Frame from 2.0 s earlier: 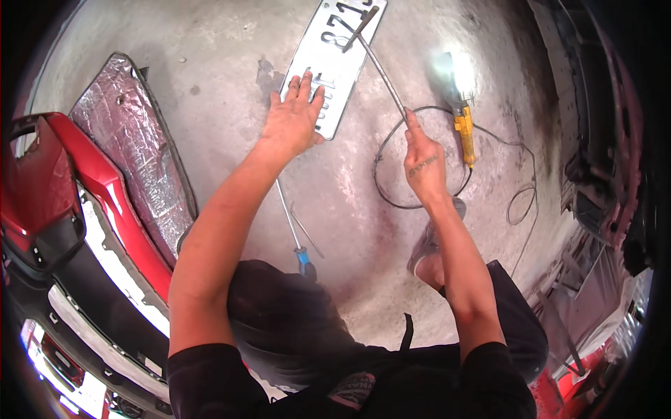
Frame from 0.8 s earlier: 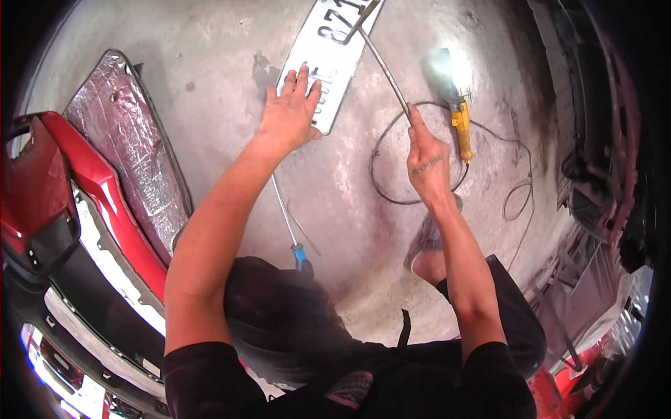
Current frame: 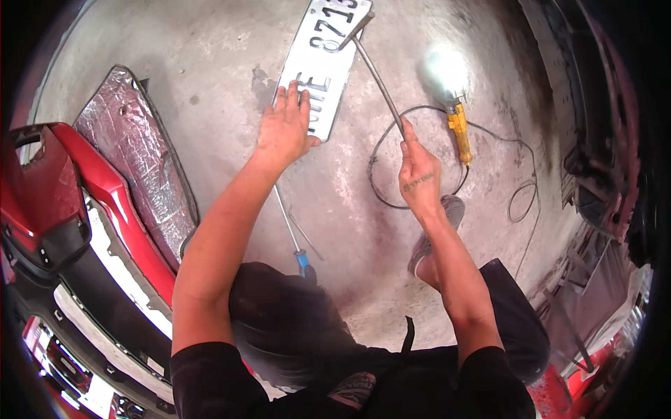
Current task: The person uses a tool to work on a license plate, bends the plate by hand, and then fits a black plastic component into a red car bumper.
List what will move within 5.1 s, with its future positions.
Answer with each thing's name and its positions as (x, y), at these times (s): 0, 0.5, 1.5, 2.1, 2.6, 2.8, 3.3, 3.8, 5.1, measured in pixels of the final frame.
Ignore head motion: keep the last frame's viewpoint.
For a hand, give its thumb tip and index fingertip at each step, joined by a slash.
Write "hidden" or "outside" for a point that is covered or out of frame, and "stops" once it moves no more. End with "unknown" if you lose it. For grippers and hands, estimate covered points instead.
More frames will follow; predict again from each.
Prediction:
white license plate: (320, 59) (314, 56) (303, 53) (304, 54) (304, 55) (305, 56) (303, 55) (314, 72) (316, 98)
metal T-handle wrench: (382, 85) (382, 84) (369, 93) (368, 98) (367, 81) (366, 78) (371, 85) (391, 115) (382, 93)
right hand: (406, 148)/(404, 118) (406, 146)/(402, 116) (400, 151)/(393, 124) (398, 153)/(393, 125) (395, 139)/(391, 110) (394, 132)/(390, 104) (397, 145)/(392, 117) (393, 165)/(394, 151) (406, 155)/(404, 126)

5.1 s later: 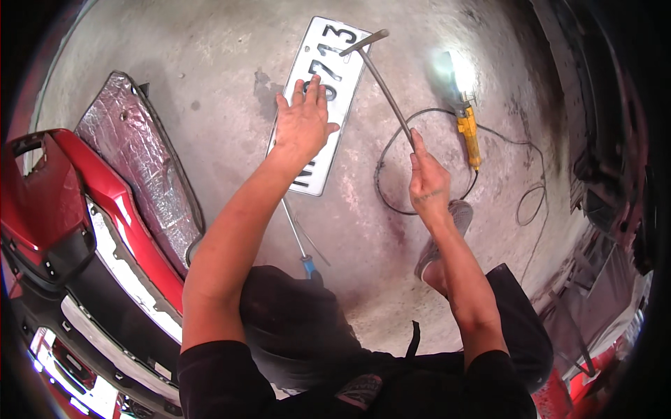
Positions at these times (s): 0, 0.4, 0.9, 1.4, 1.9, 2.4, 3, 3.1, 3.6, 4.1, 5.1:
metal T-handle wrench: (389, 95) (382, 98) (382, 103) (387, 103) (389, 99) (379, 97) (370, 88) (375, 84) (382, 82) (386, 85) (373, 66)
right hand: (414, 160)/(411, 130) (416, 159)/(409, 126) (414, 163)/(409, 130) (418, 163)/(411, 129) (419, 163)/(412, 127) (412, 158)/(403, 123) (404, 144)/(396, 114) (404, 144)/(398, 114) (409, 144)/(404, 113) (412, 148)/(405, 116) (401, 118)/(397, 90)

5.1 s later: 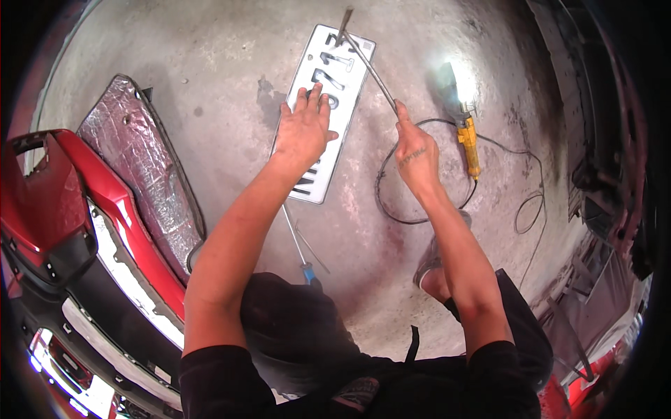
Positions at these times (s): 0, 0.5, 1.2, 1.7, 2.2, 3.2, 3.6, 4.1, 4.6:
white license plate: (319, 110) hidden hidden (319, 109) (319, 109) (319, 110) (309, 113) (294, 125) (291, 110)
metal T-handle wrench: (375, 76) (375, 73) (390, 87) (398, 89) (360, 74) (363, 88) (417, 130) (414, 127) (403, 104)
right hand: (403, 129)/(398, 101) (404, 127)/(400, 100) (416, 149)/(412, 116) (419, 147)/(416, 117) (392, 130)/(387, 99) (387, 141)/(386, 113) (418, 179)/(419, 165) (416, 176)/(422, 159) (415, 161)/(418, 138)

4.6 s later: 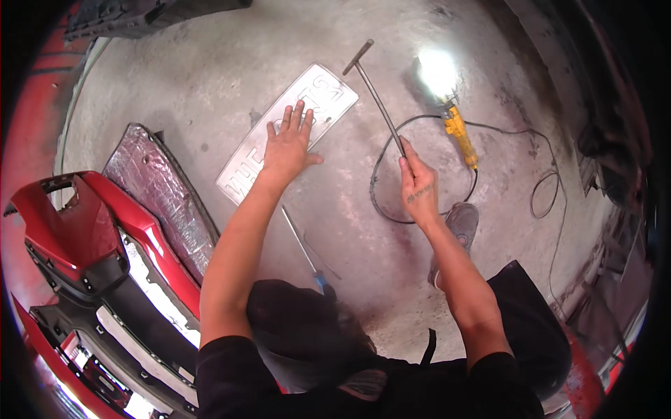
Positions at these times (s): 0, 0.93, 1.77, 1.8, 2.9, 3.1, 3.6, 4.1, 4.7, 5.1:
white license plate: (286, 133) (282, 133) (273, 132) stops
metal T-handle wrench: (383, 109) (363, 88) (351, 101) (346, 104) (350, 108) (354, 119) (355, 121) (345, 133) (350, 128) (350, 131)
left hand: (320, 154)/(310, 109) (308, 146)/(300, 114) (298, 139)/(292, 116) (299, 138)/(293, 116) (300, 133)/(296, 109) (298, 132)/(295, 108) (294, 133)/(295, 109) (293, 130)/(281, 102) (294, 132)/(289, 107) (292, 131)/(290, 107)
right hand: (404, 161)/(404, 139) (399, 144)/(386, 112) (396, 157)/(380, 125) (393, 157)/(378, 126) (396, 167)/(380, 136) (399, 172)/(383, 143) (402, 174)/(383, 146) (395, 179)/(375, 151) (398, 180)/(378, 150) (403, 178)/(382, 147)

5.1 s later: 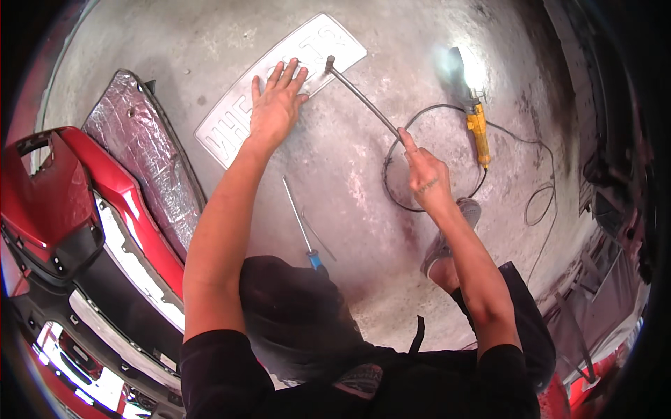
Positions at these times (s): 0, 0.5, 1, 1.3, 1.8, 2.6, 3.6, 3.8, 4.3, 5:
white license plate: (278, 89) (278, 88) (280, 89) (280, 87) (283, 88) (280, 46) (283, 34) (283, 33) (280, 33) (296, 75)
metal T-handle wrench: (370, 105) (380, 94) (396, 87) (409, 85) (418, 139) (402, 125) (378, 82) (373, 86) (382, 83) (414, 123)
left hand: (303, 94)/(305, 68) (303, 95)/(305, 68) (303, 94)/(304, 68) (298, 95)/(302, 67) (252, 115)/(228, 83) (279, 82)/(258, 66) (316, 97)/(323, 71) (314, 98)/(323, 71) (315, 100)/(323, 73) (306, 124)/(294, 95)
right hand: (417, 164)/(404, 128) (420, 155)/(410, 119) (426, 149)/(422, 114) (430, 146)/(430, 116) (417, 183)/(418, 169) (413, 183)/(417, 160) (418, 146)/(405, 110) (415, 148)/(402, 112) (407, 140)/(406, 115) (354, 126)/(359, 105)

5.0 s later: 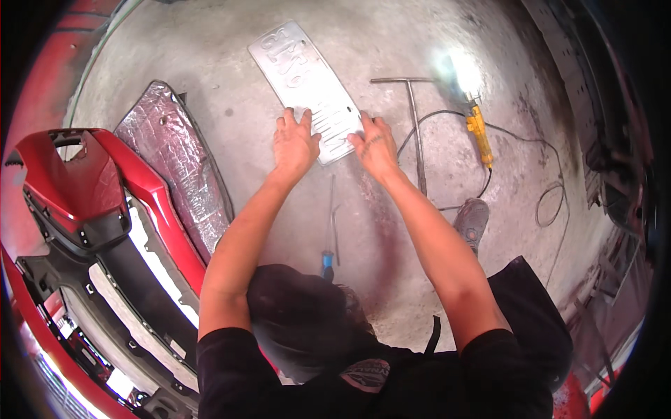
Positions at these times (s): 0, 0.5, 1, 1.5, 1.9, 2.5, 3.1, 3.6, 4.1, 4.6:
white license plate: (307, 92) (297, 90) (330, 212) (251, 303) (242, 313) (218, 309) (224, 301) (242, 284) (285, 305) (282, 323)
left hand: (318, 136)/(306, 110) (314, 139)/(309, 126) (276, 242)/(286, 220) (224, 306)/(216, 305) (239, 314)/(228, 308) (214, 310)/(171, 282) (201, 293)/(161, 255) (195, 260)/(195, 235) (205, 266)/(206, 256) (276, 323)/(229, 303)
right hand: (360, 135)/(364, 116) (324, 183)/(320, 159) (387, 182)/(385, 151) (308, 296)/(305, 288) (292, 309)/(256, 306) (283, 320)/(237, 317) (287, 319)/(241, 312) (294, 320)/(249, 298) (296, 292)/(281, 245) (323, 332)/(310, 324)

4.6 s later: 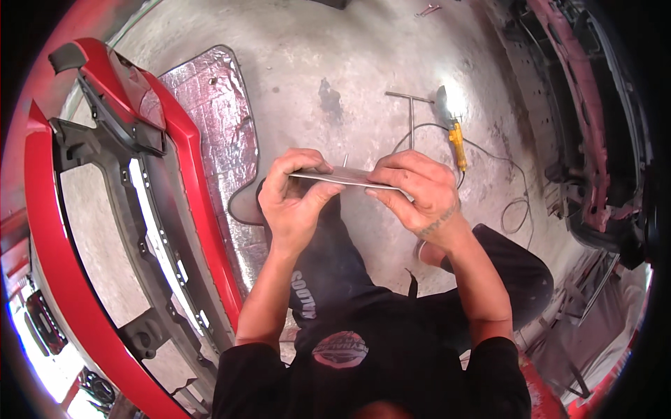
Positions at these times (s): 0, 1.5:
white license plate: (351, 179) (327, 129)
left hand: (344, 185)/(318, 163) (323, 109)/(315, 100)
right hand: (374, 191)/(374, 174) (408, 151)/(418, 139)

